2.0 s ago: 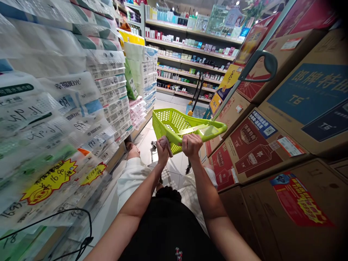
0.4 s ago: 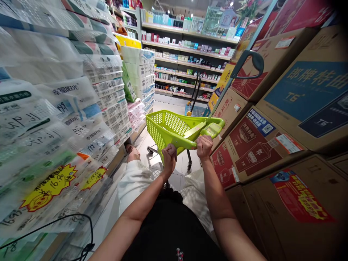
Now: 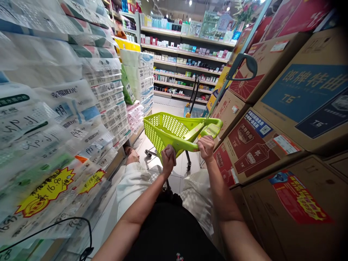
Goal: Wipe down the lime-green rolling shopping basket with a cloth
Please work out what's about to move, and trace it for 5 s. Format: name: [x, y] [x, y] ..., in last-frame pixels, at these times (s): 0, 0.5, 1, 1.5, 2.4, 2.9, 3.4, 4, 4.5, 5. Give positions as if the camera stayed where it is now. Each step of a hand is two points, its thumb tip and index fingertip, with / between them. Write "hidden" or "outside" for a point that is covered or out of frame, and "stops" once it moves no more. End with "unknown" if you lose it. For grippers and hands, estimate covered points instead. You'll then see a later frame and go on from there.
lime-green rolling shopping basket: [175, 135] [173, 136] [173, 135] [173, 134] [169, 132] [168, 131] [168, 130] [169, 132] stops
small brownish-pink cloth: [170, 152] [167, 136] [172, 136] [176, 136] [169, 135] [161, 134] [150, 130] [146, 131] [141, 130] [138, 136]
left hand: [173, 150]/[170, 148] [169, 141]/[174, 135] [172, 139]/[177, 135] [173, 138]/[178, 135] [166, 134]/[169, 133] [160, 133]/[163, 132] [152, 131]/[155, 131] [143, 132]/[147, 129] [139, 132]/[142, 128] [139, 135]/[137, 131]
right hand: [199, 142]/[201, 149] [199, 143]/[196, 146] [198, 143]/[195, 140] [195, 143]/[194, 138] [182, 141]/[181, 137] [173, 140]/[173, 137] [169, 139]/[169, 139] [165, 140]/[165, 139] stops

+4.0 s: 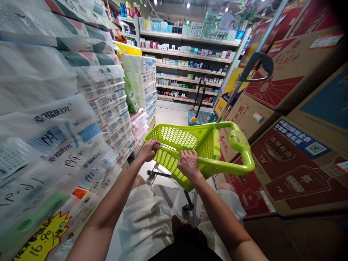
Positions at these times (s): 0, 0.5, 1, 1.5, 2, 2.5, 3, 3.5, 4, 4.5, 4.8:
small brownish-pink cloth: [156, 146] [150, 145] [146, 152] [150, 151] [170, 154] [194, 160] [200, 157] [195, 161] [189, 170] [177, 152] [171, 161]
left hand: [154, 147]/[158, 144] [148, 147]/[151, 142] [148, 150]/[145, 145] [154, 153]/[154, 148] [172, 157]/[175, 151] [195, 161]/[199, 157] [198, 161]/[202, 156] [195, 169]/[200, 165] [189, 168]/[196, 167] [177, 158]/[183, 156] [173, 160]/[176, 159]
right hand: [182, 158]/[181, 156] [180, 159]/[179, 156] [182, 159]/[180, 157] [189, 159]/[188, 158] [205, 160]/[202, 158] [219, 160]/[214, 155] [234, 162]/[228, 153] [229, 162]/[223, 153] [224, 162]/[218, 155] [218, 160]/[212, 156] [217, 161]/[211, 157]

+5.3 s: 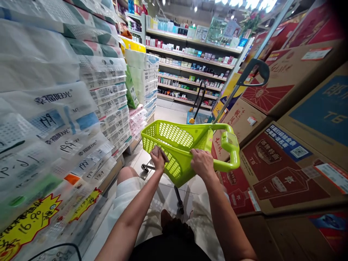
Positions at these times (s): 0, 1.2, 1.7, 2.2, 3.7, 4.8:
lime-green rolling shopping basket: [179, 146] [180, 145] [179, 144] [180, 144] [184, 143] [187, 149]
small brownish-pink cloth: hidden [150, 151] [142, 143] [143, 141] hidden [170, 146]
right hand: [195, 158]/[191, 154] [170, 150]/[167, 149] [169, 150]/[165, 148] [170, 150]/[166, 149] [198, 158]/[195, 152] [207, 160]/[201, 156]

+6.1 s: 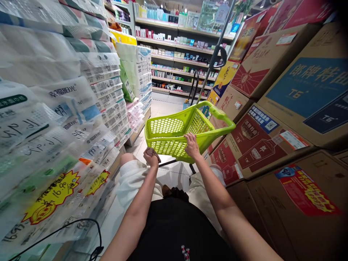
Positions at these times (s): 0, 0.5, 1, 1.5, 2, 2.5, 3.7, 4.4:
lime-green rolling shopping basket: [181, 135] [181, 134] [184, 135] [186, 136] [188, 136] [188, 137] [190, 136] [191, 135]
small brownish-pink cloth: [152, 153] [154, 150] [155, 148] [157, 145] [156, 143] [159, 148] [154, 147] [150, 137]
right hand: [188, 146]/[183, 136] [191, 147]/[186, 136] [196, 146]/[191, 137] [180, 148]/[174, 142] [179, 152]/[171, 144] [178, 155]/[168, 149] [177, 156]/[167, 152] [176, 155]/[168, 152]

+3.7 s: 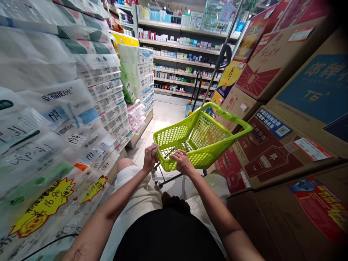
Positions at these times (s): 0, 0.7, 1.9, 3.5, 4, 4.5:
lime-green rolling shopping basket: [193, 141] [194, 140] [195, 139] [196, 141] [193, 140] [190, 135]
small brownish-pink cloth: [155, 152] [151, 141] [165, 160] [159, 151] [163, 160] [168, 168]
left hand: [154, 155]/[155, 146] [155, 144]/[153, 138] [167, 161]/[161, 157] [161, 152]/[155, 150] unknown
right hand: [179, 162]/[168, 158] [178, 161]/[170, 158] [182, 163]/[173, 156] [179, 165]/[172, 166] [181, 164]/[175, 168] [186, 166]/[180, 162]

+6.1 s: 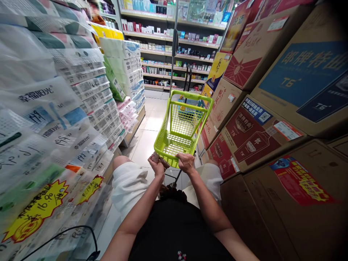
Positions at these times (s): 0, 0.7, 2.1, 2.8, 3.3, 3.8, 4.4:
small brownish-pink cloth: hidden [162, 162] [160, 144] [165, 141] [165, 150] [163, 149] [167, 162]
right hand: [180, 159]/[176, 158] [184, 161]/[179, 161] [182, 164]/[178, 161] [189, 164]/[186, 164] [180, 168]/[176, 167] stops

